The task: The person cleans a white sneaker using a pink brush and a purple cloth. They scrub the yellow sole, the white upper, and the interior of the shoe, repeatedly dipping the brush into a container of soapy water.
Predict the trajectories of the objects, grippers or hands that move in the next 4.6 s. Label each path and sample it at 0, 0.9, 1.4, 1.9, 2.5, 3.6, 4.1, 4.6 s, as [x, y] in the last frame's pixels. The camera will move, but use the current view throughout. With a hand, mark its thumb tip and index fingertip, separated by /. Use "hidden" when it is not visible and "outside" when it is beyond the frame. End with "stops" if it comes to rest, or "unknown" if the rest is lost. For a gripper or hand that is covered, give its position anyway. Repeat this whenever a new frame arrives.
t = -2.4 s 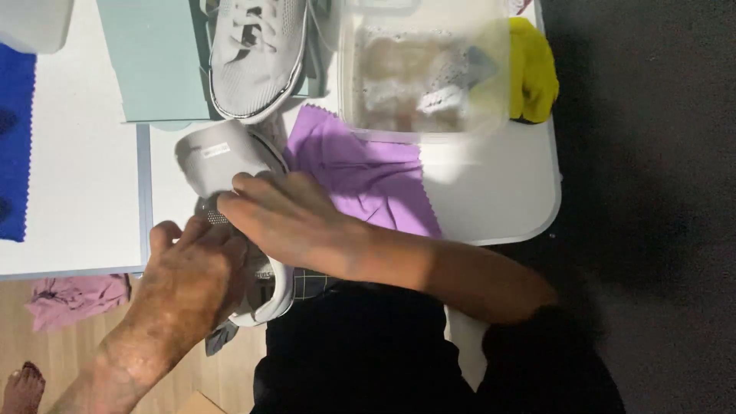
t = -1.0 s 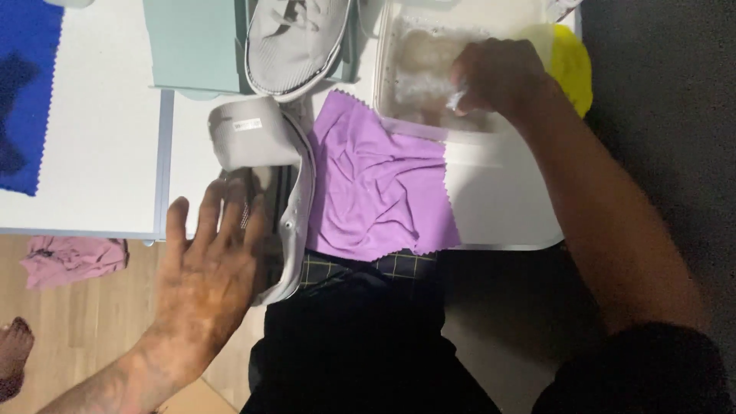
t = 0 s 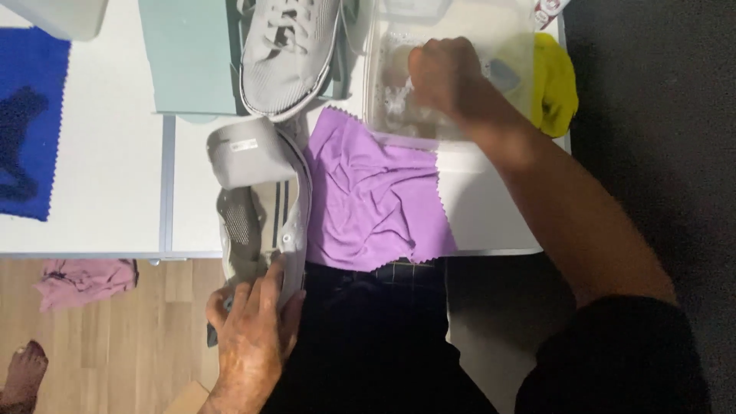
pink scrub brush: [407, 87] hidden hidden hidden hidden [498, 125] [503, 107] [486, 126]
left hand: [300, 291]/[278, 264] [326, 205]/[268, 240] [260, 191]/[240, 103] [272, 197]/[229, 183] [301, 283]/[280, 266] [271, 219]/[304, 197] [266, 223]/[273, 211] [228, 190]/[251, 188]
right hand: [432, 79]/[428, 78] [411, 101]/[415, 84] [409, 106]/[412, 94] [413, 109]/[419, 104] [408, 88]/[426, 86] [532, 131]/[513, 113] [547, 125]/[530, 103] [515, 144]/[510, 135]

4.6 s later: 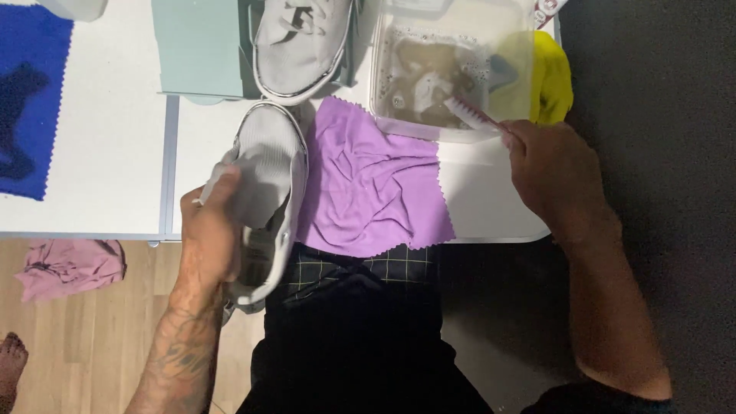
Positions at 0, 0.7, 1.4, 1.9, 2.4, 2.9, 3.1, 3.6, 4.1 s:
white sneaker without laces: [262, 201] [289, 207] [292, 210] [292, 209] [292, 211] [289, 211] [289, 208] stops
pink scrub brush: [483, 120] [459, 117] [362, 156] [322, 191] [357, 168] [350, 180] [326, 203] [368, 161] [352, 201]
left hand: [233, 173]/[254, 173] [294, 181]/[298, 166] [290, 213]/[287, 182] [283, 200]/[284, 172] [272, 193]/[283, 184] [261, 176]/[294, 171] [235, 171]/[295, 166] [293, 182]/[303, 180] [290, 189]/[284, 201]
right hand: [510, 138]/[505, 131] [461, 146]/[461, 131] [378, 188]/[363, 167] [352, 205]/[336, 182] [375, 204]/[359, 184] [370, 207]/[356, 190] [355, 222]/[341, 212] [384, 192]/[376, 167] [365, 234]/[360, 210]

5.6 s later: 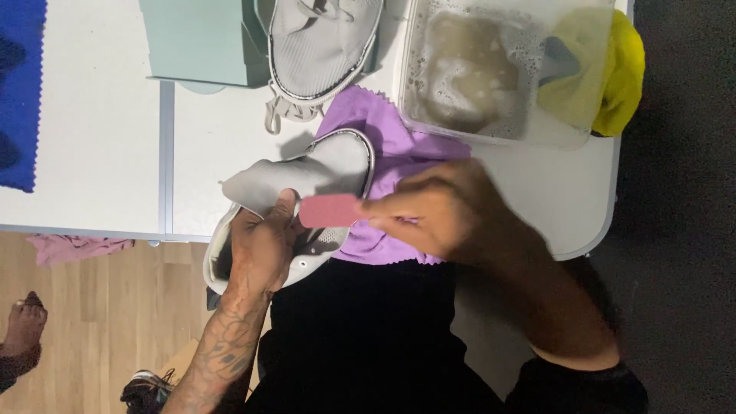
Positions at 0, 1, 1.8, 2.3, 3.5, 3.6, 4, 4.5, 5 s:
white sneaker without laces: [293, 210] [292, 208] [293, 206] [293, 213] [353, 232] [363, 243] [372, 222] [359, 227] [369, 237]
pink scrub brush: [345, 210] [376, 197] [378, 193] [538, 93] [533, 95] [524, 101] [479, 18] [516, 37] [502, 229]
left hand: [297, 184]/[297, 185] [295, 190]/[298, 191] [295, 193]/[300, 195] [273, 273]/[269, 254] [270, 268]/[304, 250] [283, 258]/[315, 244] [296, 240]/[316, 216] [311, 263]/[272, 201] [335, 263]/[298, 216]
right hand: [376, 213]/[371, 216] [394, 203]/[404, 207] [398, 201]/[394, 195] [555, 152]/[552, 107] [556, 134]/[546, 85] [540, 133]/[524, 94] [505, 40]/[484, 11] [547, 65]/[517, 37] [510, 263]/[513, 232]

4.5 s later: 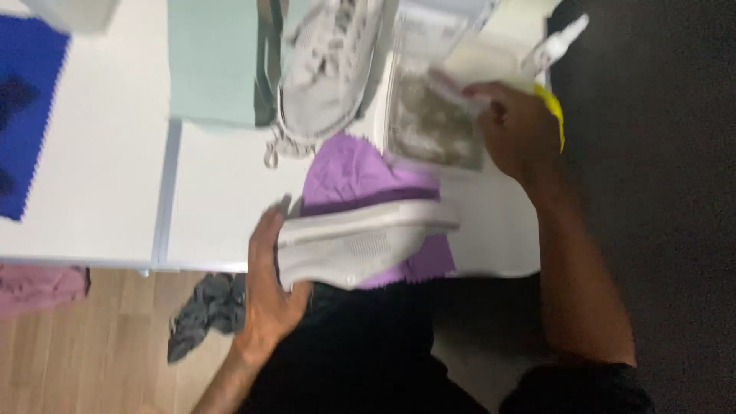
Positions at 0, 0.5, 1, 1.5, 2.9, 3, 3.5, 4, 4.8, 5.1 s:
white sneaker without laces: [351, 241] [361, 247] [392, 275] [392, 266] [372, 240] [371, 239] [370, 234] [368, 237] [368, 232] [364, 232]
pink scrub brush: [466, 94] [470, 237] [450, 251] [370, 289] [424, 232] [451, 209] [442, 217] [429, 222] [368, 263] [470, 113]
left hand: [309, 274]/[273, 220] [331, 272]/[301, 228] [367, 292]/[329, 274] [359, 291]/[316, 272] [332, 271]/[291, 236] [336, 273]/[292, 237] [326, 272]/[289, 230] [326, 270]/[289, 233] [321, 267]/[283, 229] [312, 257]/[281, 212]
right hand: [490, 113]/[466, 95] [478, 264]/[478, 238] [458, 277]/[465, 305] [402, 313]/[390, 296] [412, 263]/[425, 258] [442, 245]/[445, 235] [437, 245]/[431, 233] [435, 253]/[432, 274] [385, 292]/[382, 278] [485, 145]/[486, 122]

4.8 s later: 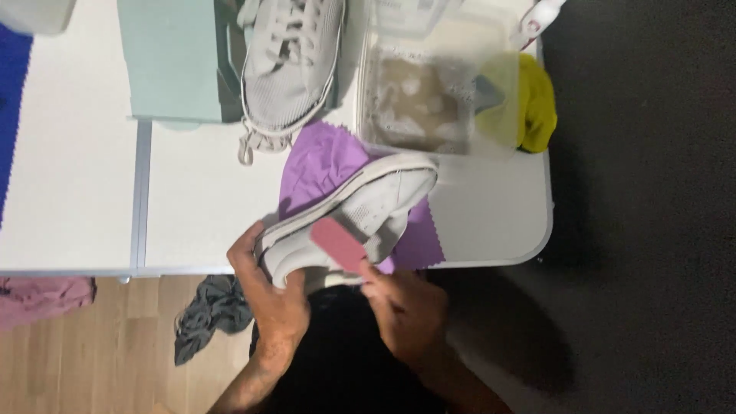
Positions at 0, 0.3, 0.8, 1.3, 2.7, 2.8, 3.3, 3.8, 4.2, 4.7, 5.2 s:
white sneaker without laces: [347, 221] [344, 221] [344, 218] [345, 216] [348, 189] [346, 188] [351, 182] [348, 198] [311, 237] stops
pink scrub brush: [348, 253] [446, 87] [407, 95] [435, 127] [468, 139] [468, 136] [474, 138] [491, 144] [478, 145] [463, 143] [475, 139]
left hand: [299, 260]/[258, 222] [289, 250]/[254, 205] [274, 222]/[287, 200] [281, 221]/[292, 196] [315, 251]/[291, 192] [318, 239]/[287, 197] [264, 123]/[301, 146] [265, 165]/[296, 154] [282, 157]/[296, 168] [315, 138]/[324, 159] [307, 181]/[313, 174]
right hand: [368, 282]/[363, 268] [465, 121]/[465, 95] [423, 125]/[409, 103] [463, 111]/[445, 115] [511, 163]/[481, 136] [517, 164]/[486, 134] [505, 158]/[484, 141] [518, 167]/[502, 147] [506, 164]/[487, 149] [492, 170]/[474, 147] [484, 167]/[486, 145]

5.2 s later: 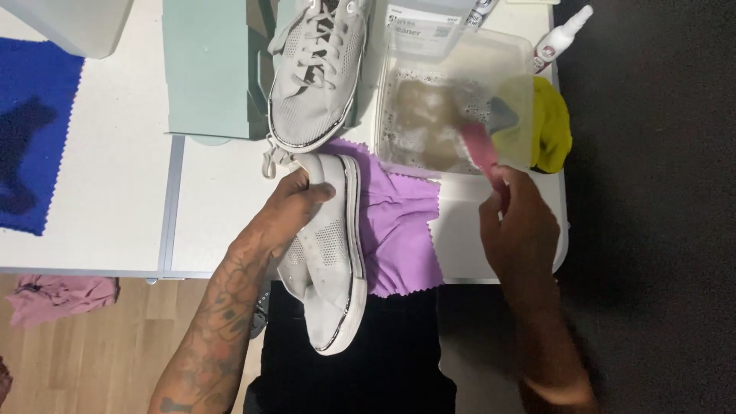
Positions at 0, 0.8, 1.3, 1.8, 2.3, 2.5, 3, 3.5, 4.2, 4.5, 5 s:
white sneaker without laces: [327, 251] [346, 250] [346, 250] [349, 246] [351, 246] [348, 249] [349, 247] [346, 251] [336, 247] [332, 254] [333, 247]
pink scrub brush: [486, 161] [370, 164] [373, 234] [368, 184] [365, 172] [358, 181] [367, 167] [375, 208] [370, 212] [354, 188] [351, 200]
left hand: [323, 194]/[329, 188] [352, 209]/[368, 172] [340, 164]/[356, 165] [300, 166]/[363, 165] [300, 153]/[358, 165] [290, 148]/[354, 160] [307, 155]/[358, 166] [350, 195]/[355, 177] [332, 195]/[342, 185] [321, 182]/[337, 189] [317, 178]/[335, 188]
right hand: [495, 189]/[497, 167] [389, 202]/[381, 172] [383, 264]/[380, 235] [384, 221]/[378, 193] [378, 206]/[370, 174] [374, 216]/[365, 184] [382, 202]/[376, 171] [390, 241]/[383, 211] [383, 242]/[378, 212] [371, 220]/[359, 189] [367, 230]/[362, 198]

